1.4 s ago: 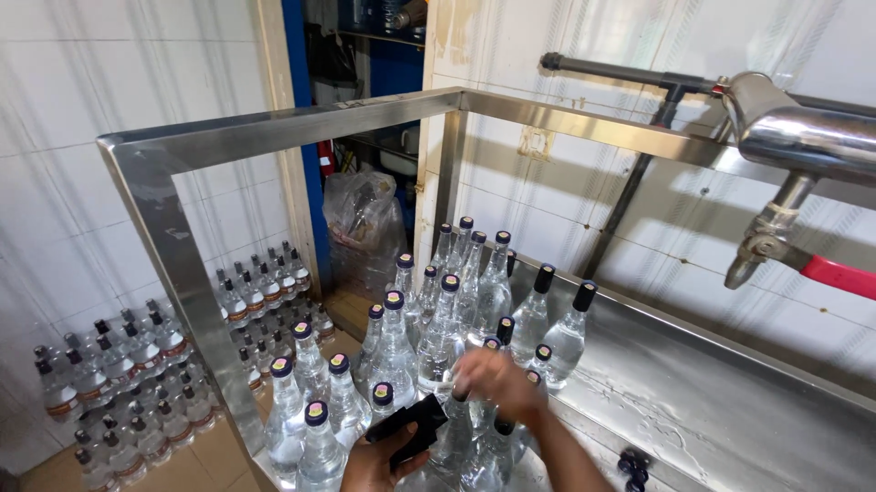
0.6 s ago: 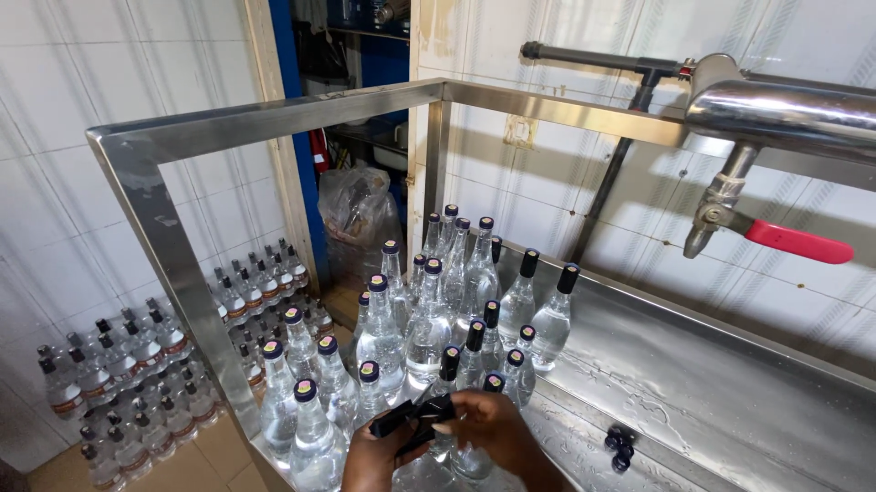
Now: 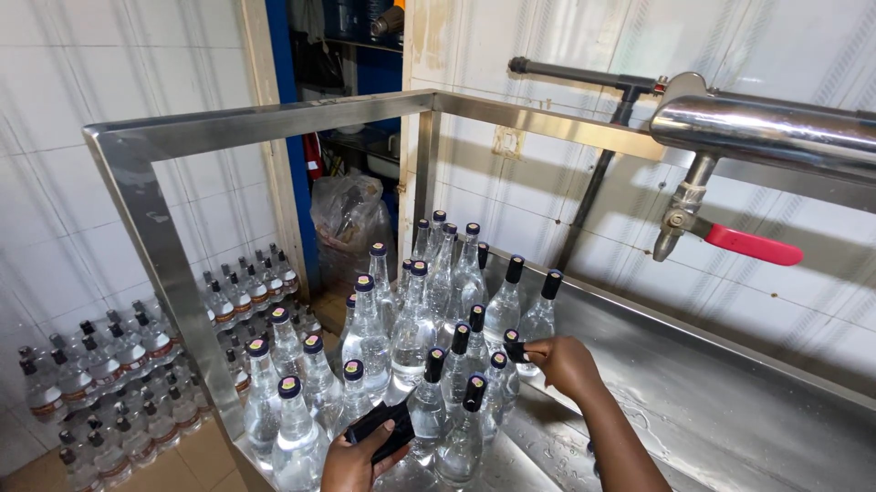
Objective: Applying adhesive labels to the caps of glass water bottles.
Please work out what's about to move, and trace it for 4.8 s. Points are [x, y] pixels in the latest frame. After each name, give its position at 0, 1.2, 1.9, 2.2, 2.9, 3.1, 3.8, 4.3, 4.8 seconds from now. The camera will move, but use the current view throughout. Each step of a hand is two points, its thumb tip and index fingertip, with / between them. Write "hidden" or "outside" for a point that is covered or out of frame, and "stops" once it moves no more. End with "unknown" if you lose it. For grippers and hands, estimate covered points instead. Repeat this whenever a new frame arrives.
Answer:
stack of black cap sleeves: [382, 429] [387, 433] [401, 432] [405, 433] [391, 433] [388, 434] [377, 436] stops
black cap sleeve: [516, 351] [500, 359] stops
black cap sleeve: hidden hidden hidden [438, 416] [489, 371] [533, 335] [521, 330] [511, 328] [512, 338]
left hand: [388, 421]/[383, 418] [393, 425]/[389, 418] [412, 424]/[412, 415] [417, 433]/[412, 421] [396, 427]/[392, 425] [396, 429]/[392, 425] [384, 429]/[380, 425] stops
right hand: [527, 352]/[513, 349] [488, 374]/[509, 340] [428, 438]/[440, 415] [440, 420]/[443, 422] [526, 382]/[507, 377] [547, 333]/[541, 332] [536, 325]/[529, 326] [508, 317]/[509, 297] [506, 353]/[515, 322]

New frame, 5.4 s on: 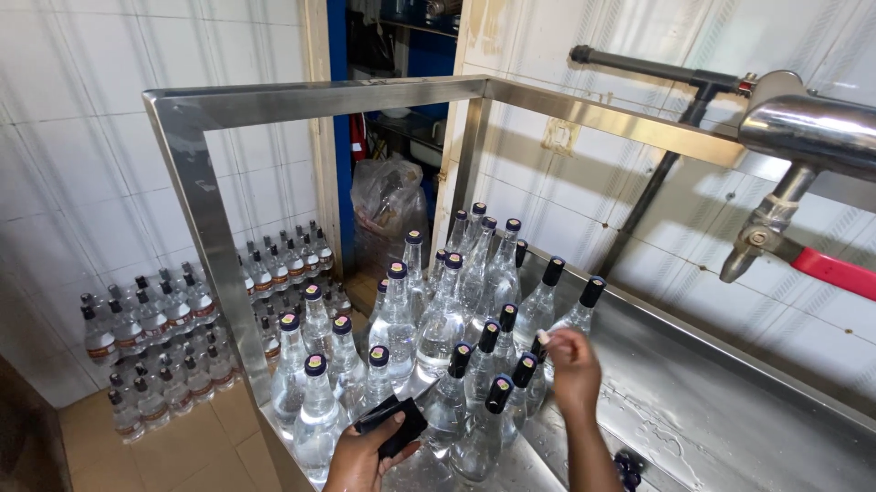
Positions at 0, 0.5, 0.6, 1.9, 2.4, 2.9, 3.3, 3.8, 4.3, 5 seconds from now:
stack of black cap sleeves: [393, 424] [398, 413] [392, 406] [326, 378] [308, 370] [299, 376] stops
black cap sleeve: hidden [420, 403] [416, 397] [407, 365] [411, 355] [400, 346] [384, 345] [404, 355] [412, 334] [407, 351]
left hand: [400, 414]/[398, 410] [409, 417]/[407, 401] [400, 412]/[401, 398] [323, 372]/[339, 378] [304, 365]/[320, 361] [291, 370]/[309, 367] stops
right hand: [556, 345]/[552, 335] [428, 405]/[427, 414] [428, 399]/[420, 401] [424, 372]/[421, 366] [422, 357]/[416, 351] [413, 337]/[407, 334] [389, 327]/[387, 319] [397, 354]/[400, 349] [426, 330]/[426, 328] [412, 350]/[411, 345]

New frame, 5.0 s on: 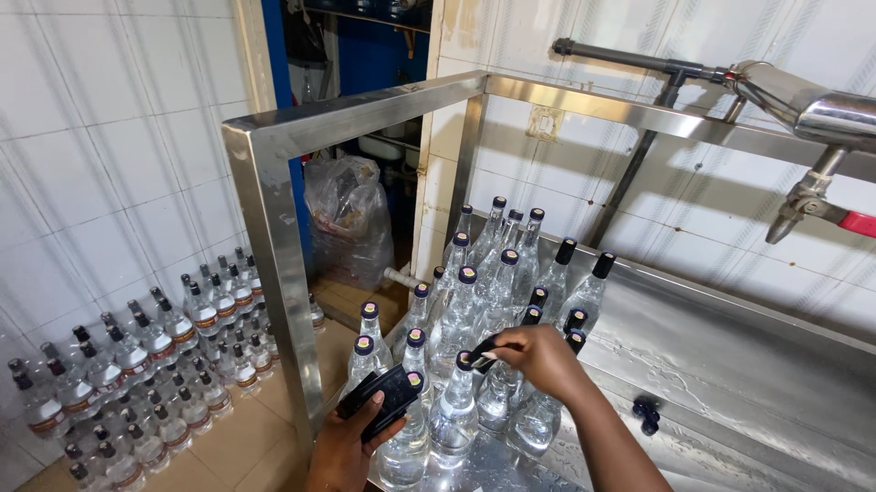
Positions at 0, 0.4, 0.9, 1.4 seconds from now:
black cap sleeve: [486, 351] [477, 348] [468, 348] [468, 347]
right hand: [493, 350]/[486, 345] [480, 344]/[485, 354] [461, 361]/[466, 355] [460, 367]/[465, 317]

